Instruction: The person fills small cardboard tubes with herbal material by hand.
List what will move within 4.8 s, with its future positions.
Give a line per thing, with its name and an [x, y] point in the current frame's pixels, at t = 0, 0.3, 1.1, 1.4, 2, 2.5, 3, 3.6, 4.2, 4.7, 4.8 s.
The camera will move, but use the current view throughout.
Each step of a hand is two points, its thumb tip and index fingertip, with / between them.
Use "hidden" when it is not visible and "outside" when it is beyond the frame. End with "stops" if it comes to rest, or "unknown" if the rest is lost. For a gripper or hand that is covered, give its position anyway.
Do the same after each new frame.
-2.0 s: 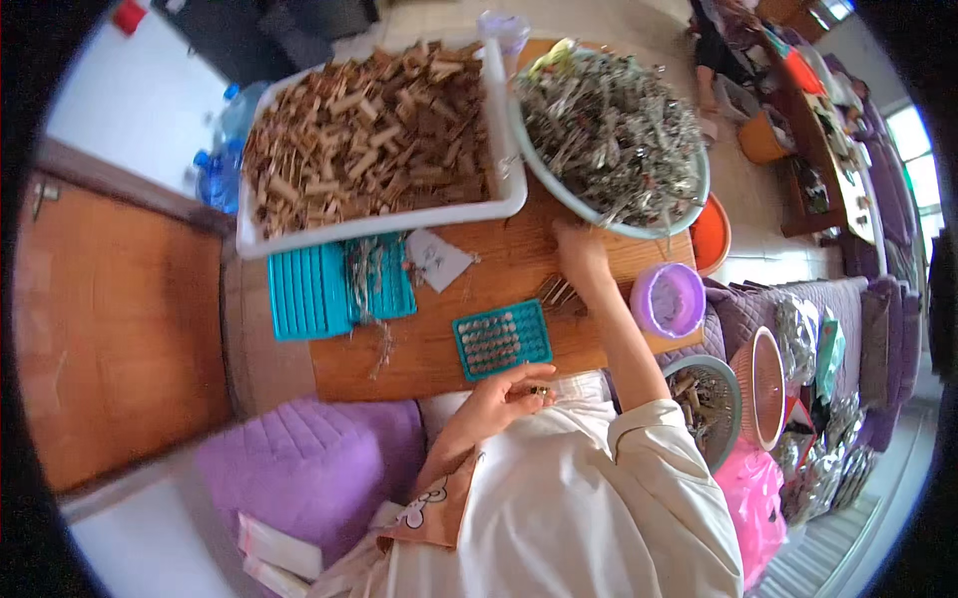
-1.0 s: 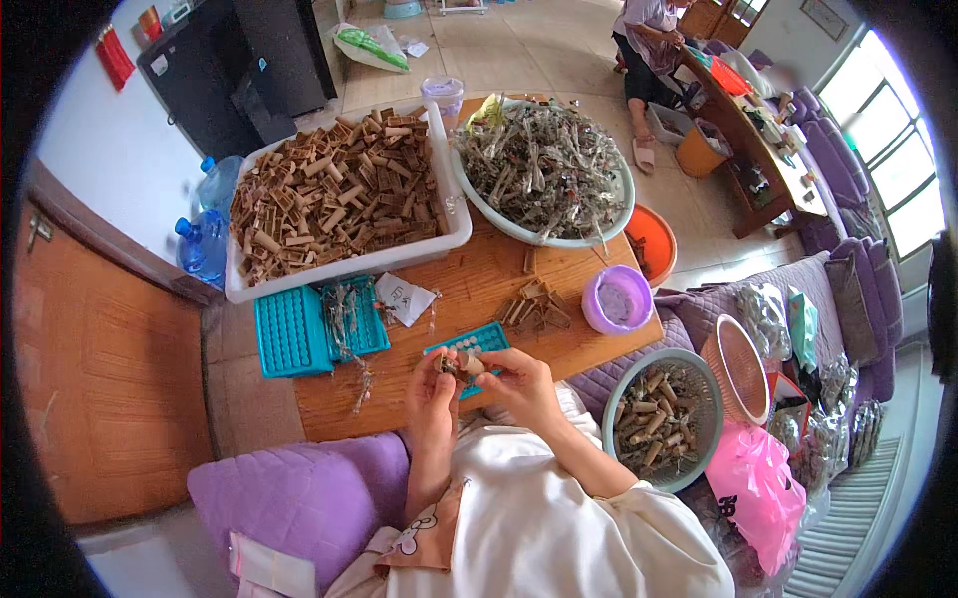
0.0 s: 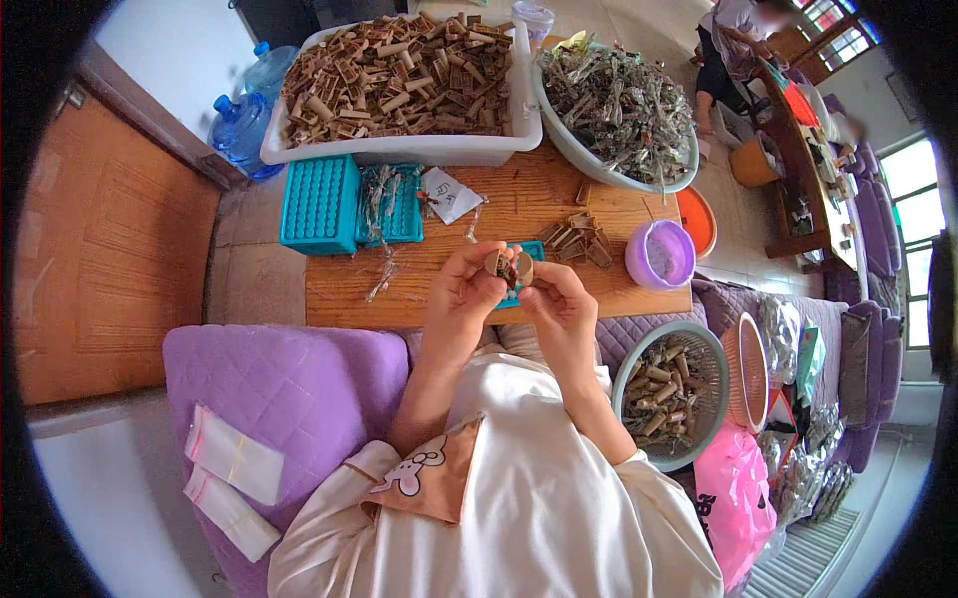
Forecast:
brown half-tube shell with light wire: [498, 268] [498, 265] [484, 281] [480, 283] [503, 294] [503, 281] [507, 281] [520, 284] [533, 304] stops
brown half-tube cover: [522, 269] [511, 266] [491, 284] [484, 281] [508, 292] [506, 280] [511, 281] [524, 284] [536, 304] stops
left hand: [502, 282]/[499, 246] [505, 276]/[502, 246] [481, 283]/[494, 277] [459, 273]/[478, 264] [485, 276]/[519, 287] [484, 282]/[497, 261] [485, 270]/[516, 261] [499, 271]/[532, 267] [521, 286]/[546, 287] [532, 292]/[551, 286] [529, 290]/[552, 281]
right hand: [521, 294]/[526, 270] [512, 291]/[516, 269] [488, 313]/[491, 277] [624, 282]/[623, 265] [660, 257]/[656, 253] [679, 244]/[676, 238] [693, 229]/[688, 232] [552, 271]/[545, 248] [558, 290]/[563, 279] [562, 297]/[564, 287] [565, 296]/[564, 283]

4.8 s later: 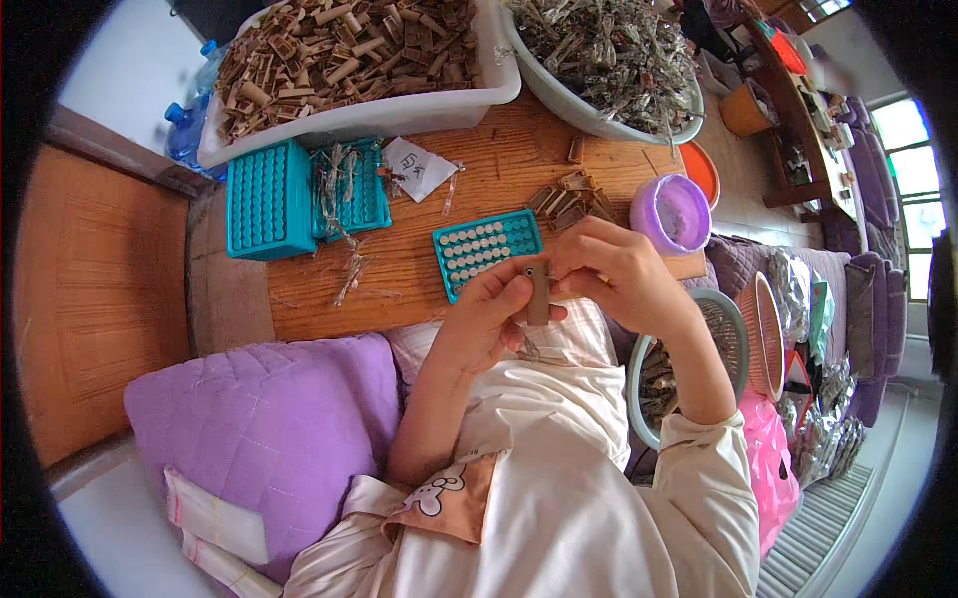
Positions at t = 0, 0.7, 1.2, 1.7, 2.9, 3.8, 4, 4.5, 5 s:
brown half-tube shell with light wire: [536, 293] [526, 277] [624, 290] [674, 283] hidden hidden hidden hidden hidden
brown half-tube cover: [540, 293] [530, 280] [629, 294] [679, 285] hidden hidden hidden hidden hidden
brown half-tube shell: hidden hidden hidden hidden [405, 23] [434, 288] [436, 314] [419, 299] [428, 296]
silver LED wire bundle: hidden hidden hidden hidden [653, 93] [636, 73] [465, 255] [452, 272] [456, 280]
left hand: [523, 278]/[549, 262] [535, 304]/[525, 265] [566, 341]/[577, 346] [540, 308]/[548, 296] [430, 33]/[407, 19] [462, 275]/[458, 269] [466, 306]/[441, 273] [443, 285]/[432, 266] [443, 292]/[443, 267]
right hand: [569, 282]/[567, 267] [589, 258]/[584, 260] [675, 281]/[619, 261] [688, 288]/[661, 272] [651, 87]/[656, 78] [653, 56]/[638, 47] [484, 273]/[480, 247] [465, 297]/[466, 273] [482, 297]/[478, 267]

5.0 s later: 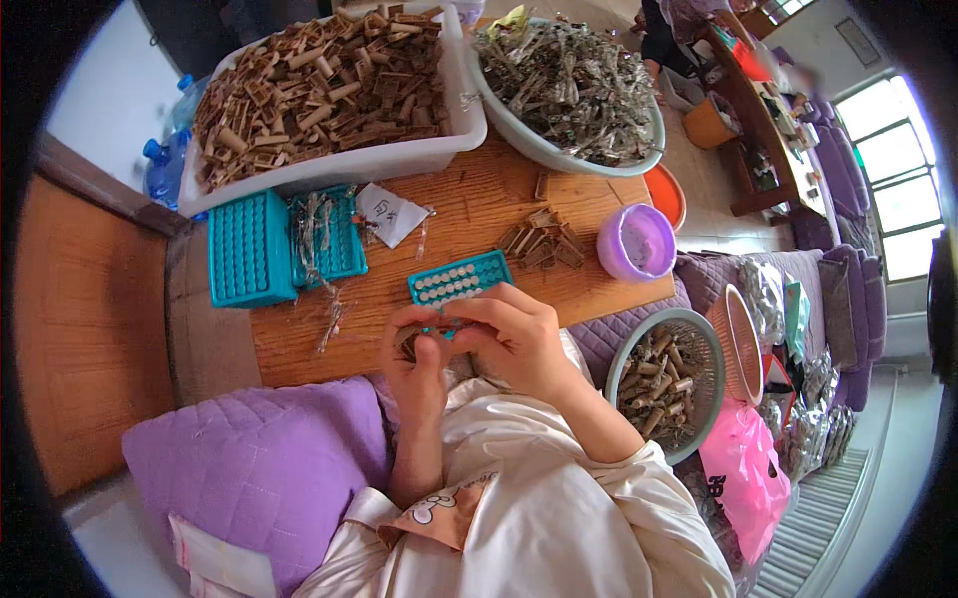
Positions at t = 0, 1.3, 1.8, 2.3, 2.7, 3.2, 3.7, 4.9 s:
brown half-tube shell: [410, 342] [464, 340] [450, 323] [445, 318] [436, 319] [448, 320] [433, 321] [435, 330]
silver LED wire bundle: [436, 327] [477, 344] [478, 341] [478, 333] [471, 334] [463, 307] [453, 302] hidden
left hand: [424, 338]/[422, 314] [481, 362]/[462, 314] [435, 324]/[443, 294] [423, 320]/[429, 289] [427, 328]/[417, 292] [442, 323]/[438, 294] [430, 320]/[427, 293] [430, 323]/[438, 305]
right hand: [461, 341]/[455, 314] [488, 347]/[491, 338] [486, 341]/[484, 315] [472, 331]/[469, 301] [475, 344]/[480, 343] [477, 334]/[473, 294] [475, 312]/[462, 279] [455, 340]/[448, 323]

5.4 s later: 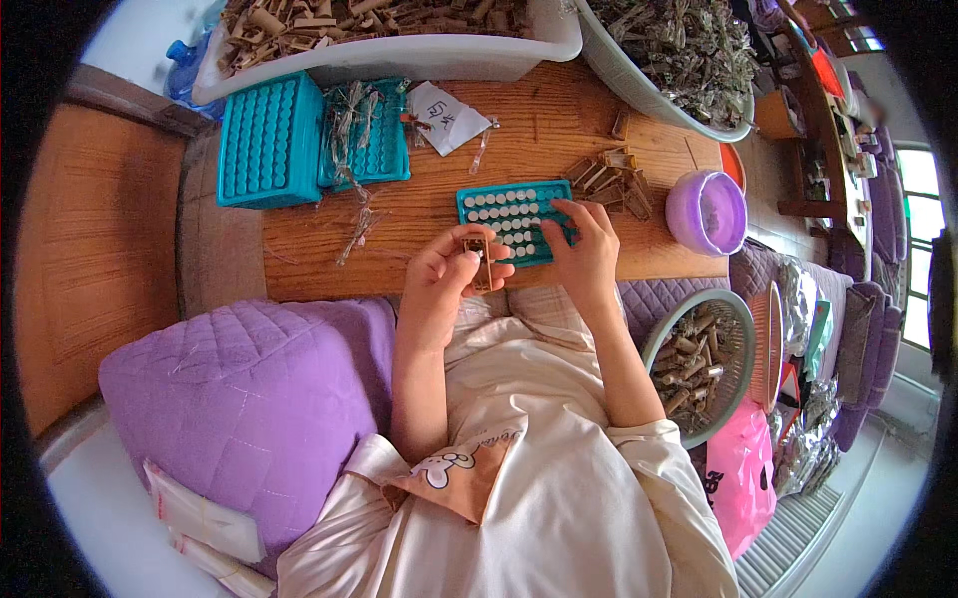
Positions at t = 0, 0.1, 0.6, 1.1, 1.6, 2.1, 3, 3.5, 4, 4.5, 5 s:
brown half-tube shell: [476, 265] [479, 267] [496, 273] [499, 273] [507, 275] [518, 273] [558, 300] [532, 270] [522, 256] [527, 263] [525, 271]
brown half-tube cover: hidden hidden hidden hidden hidden hidden hidden [651, 214] [592, 258] [546, 262] [538, 269]
silver LED wire bundle: hidden hidden [521, 248] [518, 242] hidden hidden hidden hidden [510, 223] [499, 231] [531, 237]
left hand: [474, 251]/[490, 235] [475, 255]/[492, 238] [502, 269]/[510, 246] [502, 266]/[514, 253] [511, 274]/[523, 261] [523, 284]/[526, 257] [560, 316]/[575, 299] [528, 264]/[539, 236] [517, 262]/[517, 219] [539, 281]/[532, 238] [542, 287]/[550, 253]
right hand: [554, 224]/[560, 207] [550, 220]/[556, 206] [538, 255]/[546, 245] [545, 239]/[544, 226] [548, 210]/[550, 205] [534, 277]/[543, 271] [613, 260]/[618, 227] [654, 228]/[653, 213] [598, 273]/[590, 234] [543, 285]/[552, 254] [520, 299]/[525, 261]

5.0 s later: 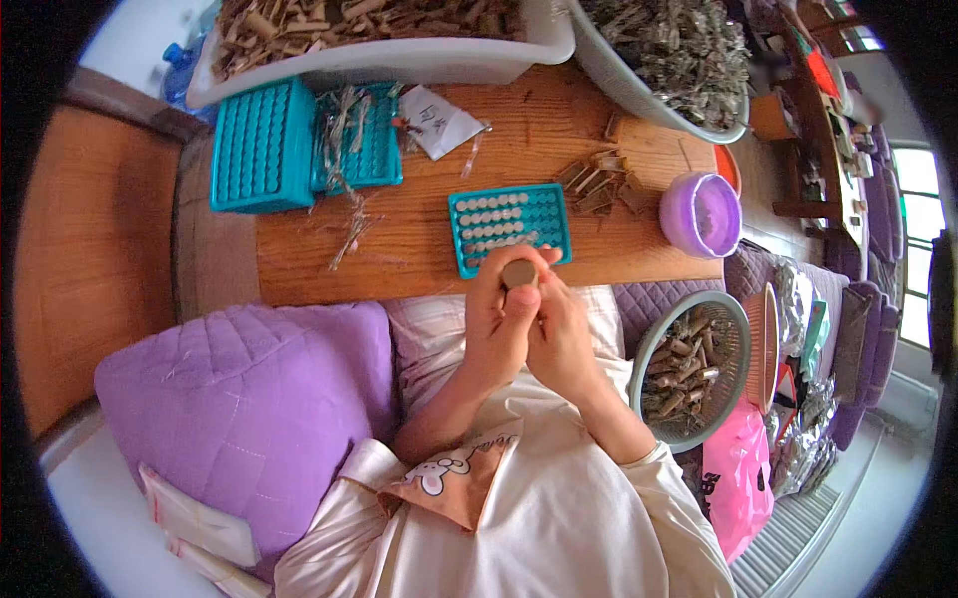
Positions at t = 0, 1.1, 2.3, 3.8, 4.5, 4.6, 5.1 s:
brown half-tube shell: [513, 275] [504, 256] [504, 258] [533, 278] [538, 280] [542, 278] [545, 290]
brown half-tube cover: [527, 274] [507, 251] [510, 256] [538, 279] [543, 280] [546, 279] [549, 291]
silver LED wire bundle: [519, 241] [534, 284] [512, 316] [523, 341] [520, 345] [512, 344] [542, 342]
left hand: [530, 291]/[539, 257] [489, 268]/[490, 221] [481, 256]/[501, 226] [511, 260]/[544, 240] [525, 262]/[557, 240] [526, 263]/[558, 243] [536, 273]/[557, 252]
right hand: [510, 304]/[514, 266] [693, 211]/[687, 200] [719, 201]/[716, 193] [574, 253]/[581, 227] [575, 260]/[577, 232] [581, 256]/[580, 238] [571, 270]/[571, 255]

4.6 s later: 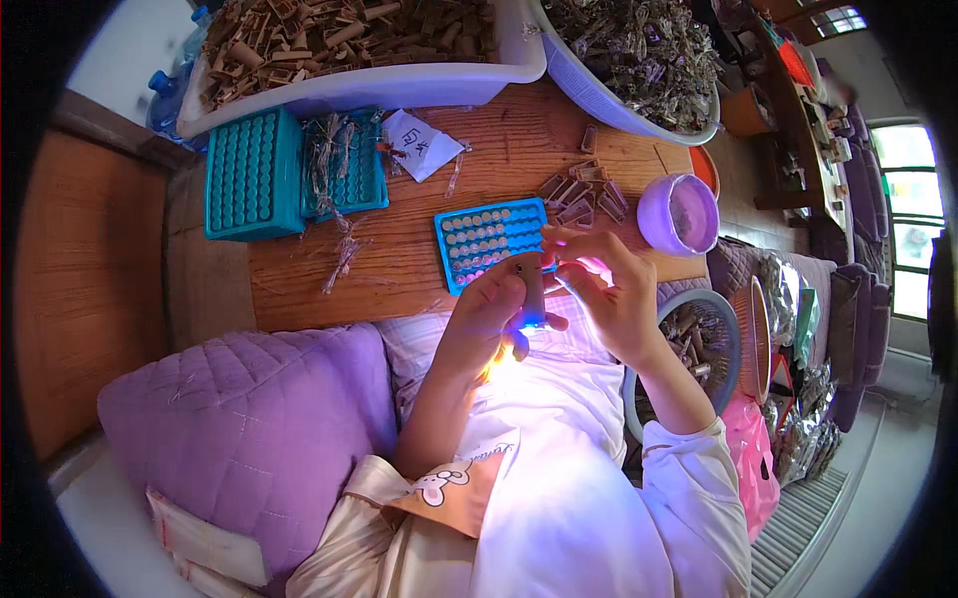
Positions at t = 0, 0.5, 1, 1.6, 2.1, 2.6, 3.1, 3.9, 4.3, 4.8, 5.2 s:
brown half-tube shell: [528, 290] [532, 302] [590, 312] hidden hidden hidden hidden hidden hidden hidden hidden
brown half-tube cover: [533, 290] [537, 302] [595, 313] hidden hidden hidden hidden hidden hidden hidden hidden
silver LED wire bundle: [504, 354] [533, 351] [576, 346] hidden hidden hidden hidden hidden hidden hidden hidden
brown half-tube shell: hidden hidden hidden hidden hidden outside [456, 143] [481, 258] [468, 263] [475, 261] [493, 273]
silver LED wire bundle: hidden hidden hidden hidden hidden hidden [718, 89] [739, 34] [734, 28] [747, 53] [697, 142]
left hand: [512, 276]/[542, 256] [522, 286]/[542, 264] [574, 307]/[586, 278] [433, 15]/[420, 16] [416, 36]/[415, 33] outside [484, 138]/[480, 130] [473, 247]/[500, 254] [462, 238]/[484, 249] [466, 234]/[486, 246] [533, 261]/[528, 234]
right hand: [564, 266]/[563, 249] [556, 281]/[555, 266] [624, 304]/[618, 286] [700, 247]/[699, 238] [673, 183]/[680, 143] [699, 193]/[696, 187] [728, 88]/[731, 80] [765, 19]/[757, 4] [727, 8]/[725, 0] [769, 19]/[764, 13] [725, 52]/[709, 34]

